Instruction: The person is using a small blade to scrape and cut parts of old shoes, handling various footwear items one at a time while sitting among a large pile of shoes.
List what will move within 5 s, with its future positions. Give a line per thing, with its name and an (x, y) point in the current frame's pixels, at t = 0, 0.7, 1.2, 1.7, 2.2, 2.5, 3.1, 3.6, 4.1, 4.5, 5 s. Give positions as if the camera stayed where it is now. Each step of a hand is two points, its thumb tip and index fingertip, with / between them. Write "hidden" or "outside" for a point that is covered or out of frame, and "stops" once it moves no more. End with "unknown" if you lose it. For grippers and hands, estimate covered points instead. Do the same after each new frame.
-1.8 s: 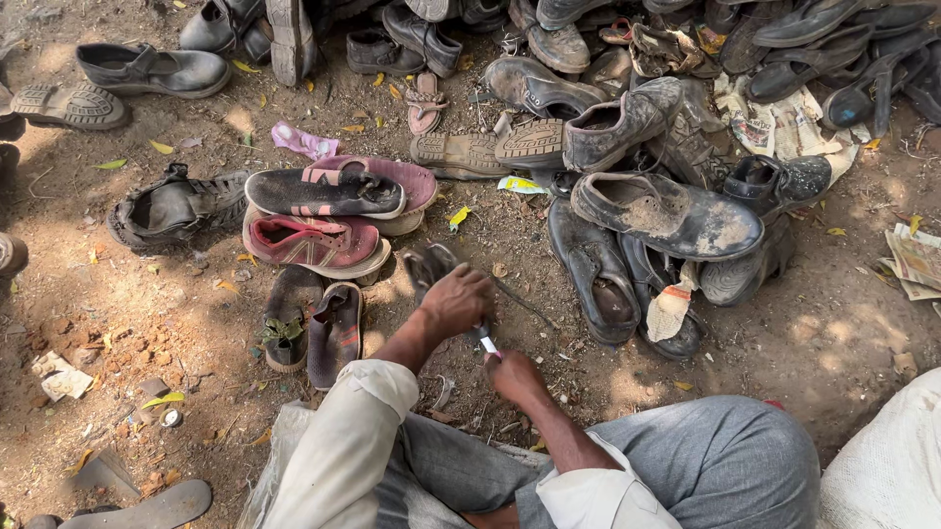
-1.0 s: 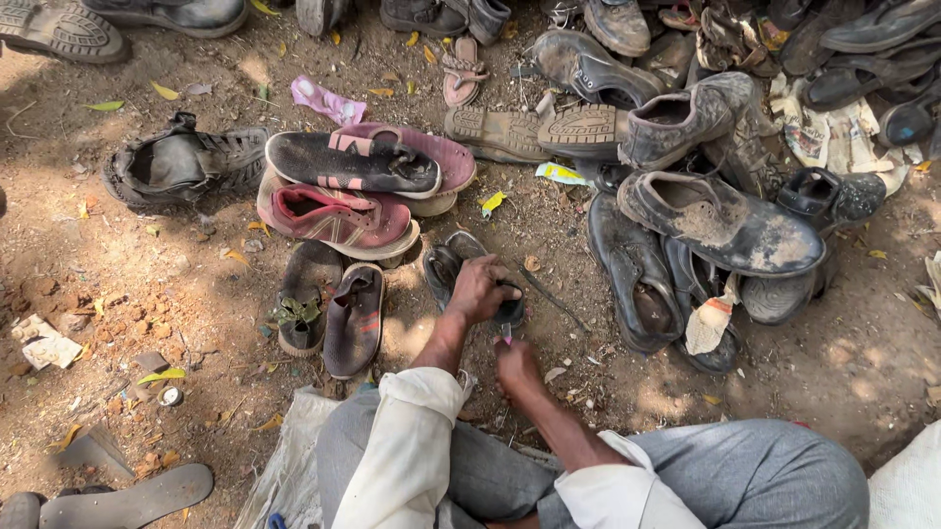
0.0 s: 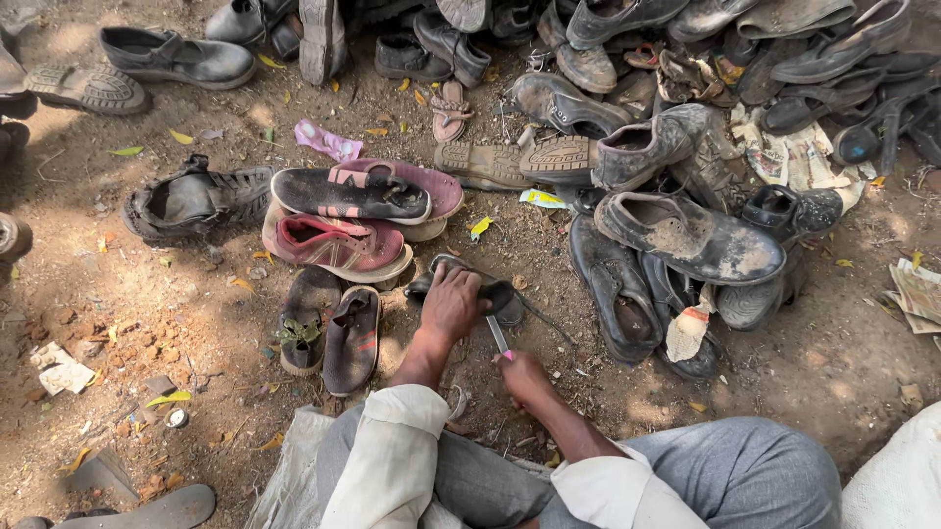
knife with pink handle: (500, 341) (522, 326) (505, 310) (512, 330) (553, 330) (551, 323) (532, 330) (539, 323) (513, 332) (513, 344) (516, 371)
small dark shoe sole: (479, 292) (474, 312) (468, 305) (472, 303) (473, 313) (476, 310) (476, 310) (466, 317) (340, 204) (213, 199) (33, 191)
small dark shoe upper: (462, 295) (488, 294) (475, 290) (464, 280) (492, 293) (328, 293) hidden hidden hidden hidden hidden
dusty black lace-up shoe: (613, 289) (613, 289) (613, 289) (613, 289) (613, 289) (613, 289) (613, 289) (613, 289) (613, 289) (608, 264) (528, 277)
left hand: (486, 304)/(480, 286) (505, 293)/(491, 275) (481, 275)/(477, 271) (475, 268)/(465, 267) (497, 290)/(493, 274) (321, 282)/(310, 263) (336, 397)/(305, 367) (459, 334)/(449, 304) (392, 217)/(380, 200) (648, 325)/(628, 312) (485, 311)/(485, 310)
right hand: (498, 359)/(499, 371) (519, 336)/(523, 347) (501, 328)/(504, 350) (517, 351)/(523, 366) (562, 355)/(569, 365) (558, 345)/(564, 350) (544, 353)/(552, 357) (546, 347)/(553, 354) (525, 352)/(533, 356) (519, 366)/(520, 364) (544, 394)/(539, 397)

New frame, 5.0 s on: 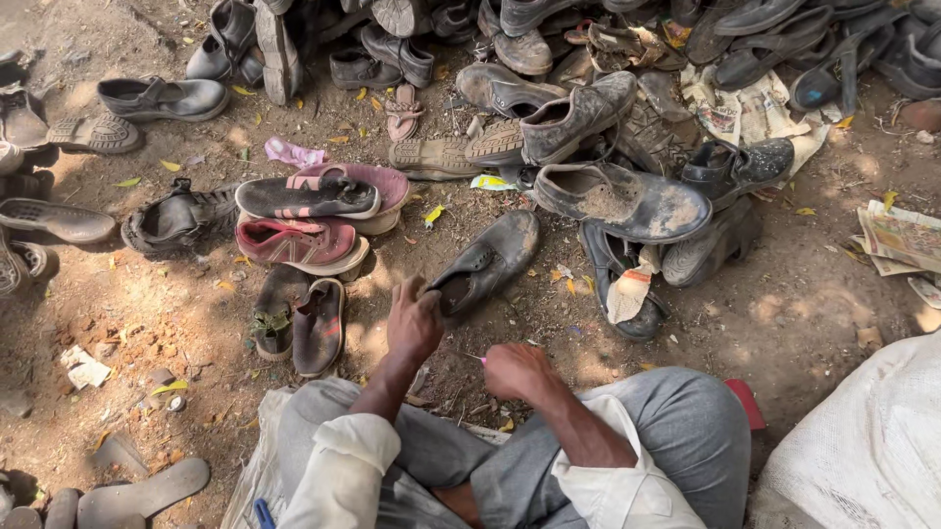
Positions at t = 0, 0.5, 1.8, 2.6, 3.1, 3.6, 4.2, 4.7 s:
knife with pink handle: (476, 357) (487, 348) (493, 297) (502, 295) (475, 306) (469, 302) (478, 312) (476, 312)
dusty black lace-up shoe: (484, 266) (490, 269) (442, 290) (439, 285) (472, 263) (475, 267) stops
brown insole: hidden hidden (354, 324) (29, 474) stops
left hand: (439, 300)/(442, 300) (457, 298)/(444, 282) (302, 324)/(300, 321) (422, 329)/(419, 329) (452, 308)/(452, 309) stops
right hand: (504, 377)/(501, 381) (518, 369)/(513, 374) (512, 318)/(514, 315) (511, 318)/(515, 316) (495, 327)/(501, 324) (489, 325)/(492, 319) (493, 339)/(496, 334) (485, 333)/(490, 333)

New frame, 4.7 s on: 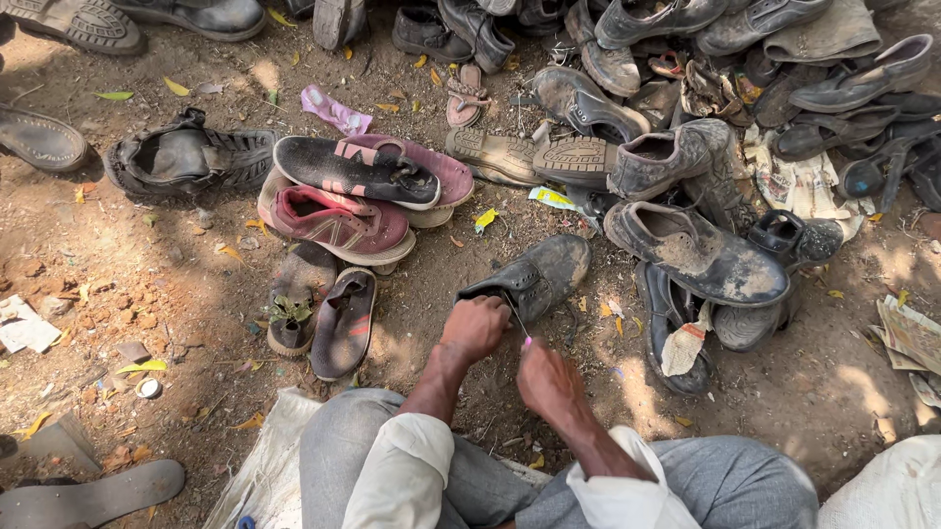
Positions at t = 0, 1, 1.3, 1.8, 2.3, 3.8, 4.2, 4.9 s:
knife with pink handle: (522, 328) (568, 369) (532, 329) (521, 328) (508, 304) (516, 344) (516, 341) (505, 357)
dusty black lace-up shoe: (529, 282) (517, 267) (520, 263) (525, 262) (521, 264) (510, 252) (505, 244) (485, 247)
left hand: (507, 323)/(498, 322) (509, 313)/(510, 312) (509, 314)/(507, 314) (513, 301)/(499, 305) (515, 318)/(507, 319) (515, 336)/(510, 331) (524, 311)/(515, 311) (528, 307)/(521, 303)
right hand: (531, 353)/(532, 352) (564, 376)/(566, 378) (538, 342)/(539, 347) (526, 340)/(525, 334) (517, 325)/(513, 347) (520, 351)/(515, 370) (517, 350)/(507, 362) (499, 358)/(493, 379)

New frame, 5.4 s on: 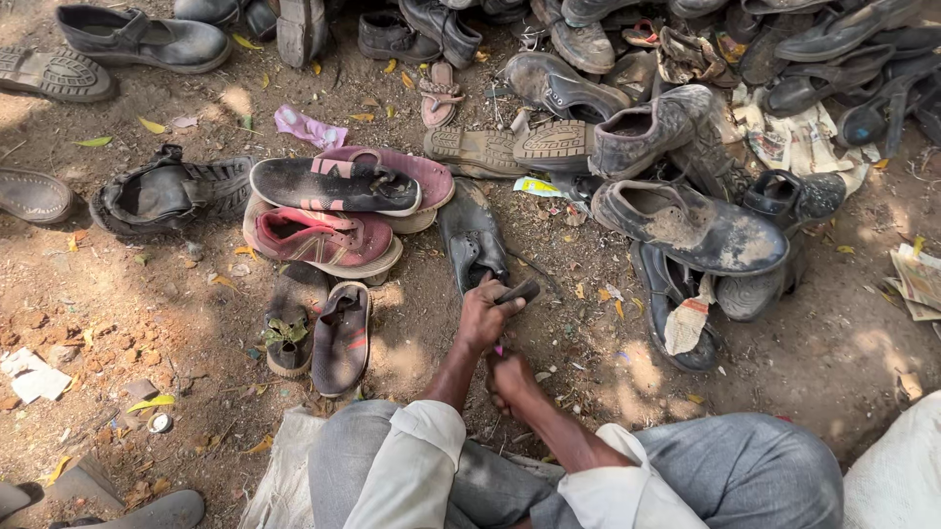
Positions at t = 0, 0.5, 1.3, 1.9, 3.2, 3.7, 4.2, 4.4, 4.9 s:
knife with pink handle: (498, 347) (518, 338) (529, 343) (506, 358) (533, 320) (521, 335) (509, 379) (506, 369) (523, 356)
dusty black lace-up shoe: (475, 245) (495, 258) (488, 264) (490, 265) (476, 327) (476, 318) (482, 316) (483, 312) (494, 305)
left hand: (524, 308)/(519, 306) (509, 332)/(506, 327) (537, 318)/(536, 312) (526, 291)/(525, 282) (530, 313)/(525, 308) (521, 301)/(520, 296) (515, 293)/(511, 296) (507, 287)/(505, 289) (529, 335)/(499, 288)
right hand: (492, 355)/(491, 378) (521, 348)/(513, 364) (522, 355)/(520, 375) (497, 361)/(494, 371) (533, 328)/(529, 348) (520, 345)/(512, 350) (505, 383)/(504, 397) (500, 386)/(502, 402) (523, 367)/(525, 380)

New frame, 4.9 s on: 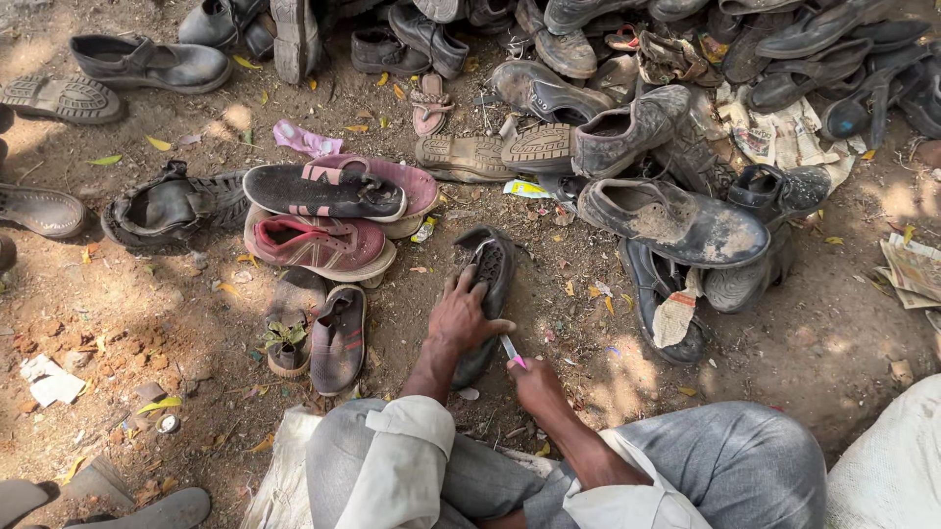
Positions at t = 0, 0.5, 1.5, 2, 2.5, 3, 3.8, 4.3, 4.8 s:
knife with pink handle: (512, 351) (506, 320) (507, 340) (505, 355) (484, 377) (482, 410) (499, 374) (501, 370) (490, 385)
dusty black lace-up shoe: (479, 301) (469, 301) (475, 304) (476, 304) (465, 296) (472, 297) (478, 290) (448, 283) (455, 278)
left hand: (513, 329)/(484, 285) (474, 289)/(464, 283) (492, 289)/(474, 292) (483, 279)/(474, 291) (483, 276)/(473, 288) (480, 270)/(472, 288) (486, 255)/(468, 261) (516, 322)/(495, 313) (520, 307)/(500, 305)
right hand: (511, 361)/(514, 374) (519, 342)/(520, 355) (508, 344)/(516, 355) (504, 366)/(514, 392) (487, 390)/(493, 415) (485, 418)/(484, 445) (493, 377)/(495, 401) (493, 376)/(491, 392) (485, 399)/(488, 421)

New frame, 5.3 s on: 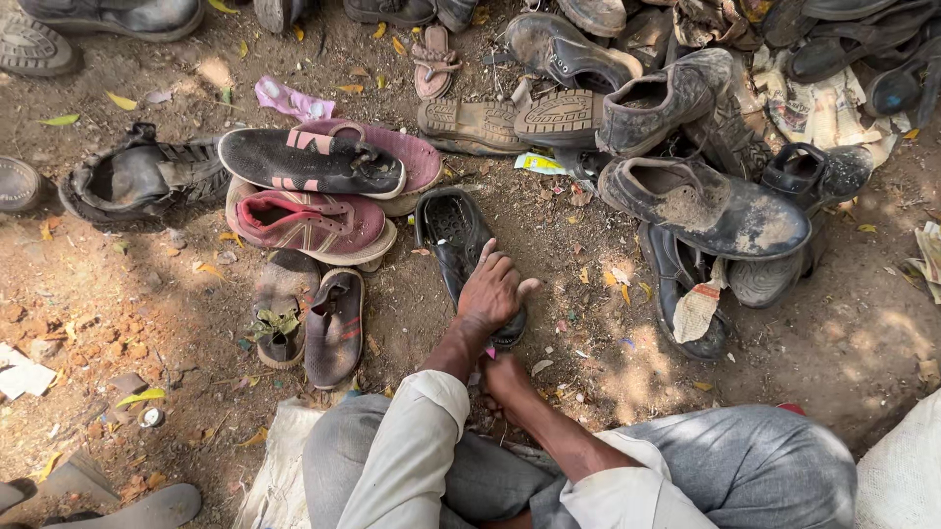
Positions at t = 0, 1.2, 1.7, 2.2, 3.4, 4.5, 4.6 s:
knife with pink handle: (490, 351) (565, 287) (557, 283) (559, 314) (558, 301) (556, 304) (558, 313)
dusty black lace-up shoe: (466, 262) (503, 306) (476, 319) stops
left hand: (540, 286)/(513, 287) (535, 271)/(505, 268) (524, 273)/(512, 271) (518, 260)/(506, 269) (513, 259)/(500, 270) stops
right hand: (481, 356)/(476, 379) (573, 296)/(576, 301) (560, 289)/(560, 290) (573, 330)/(575, 331) (562, 305)/(565, 308) (566, 312)/(571, 316) (571, 326)/(574, 331)

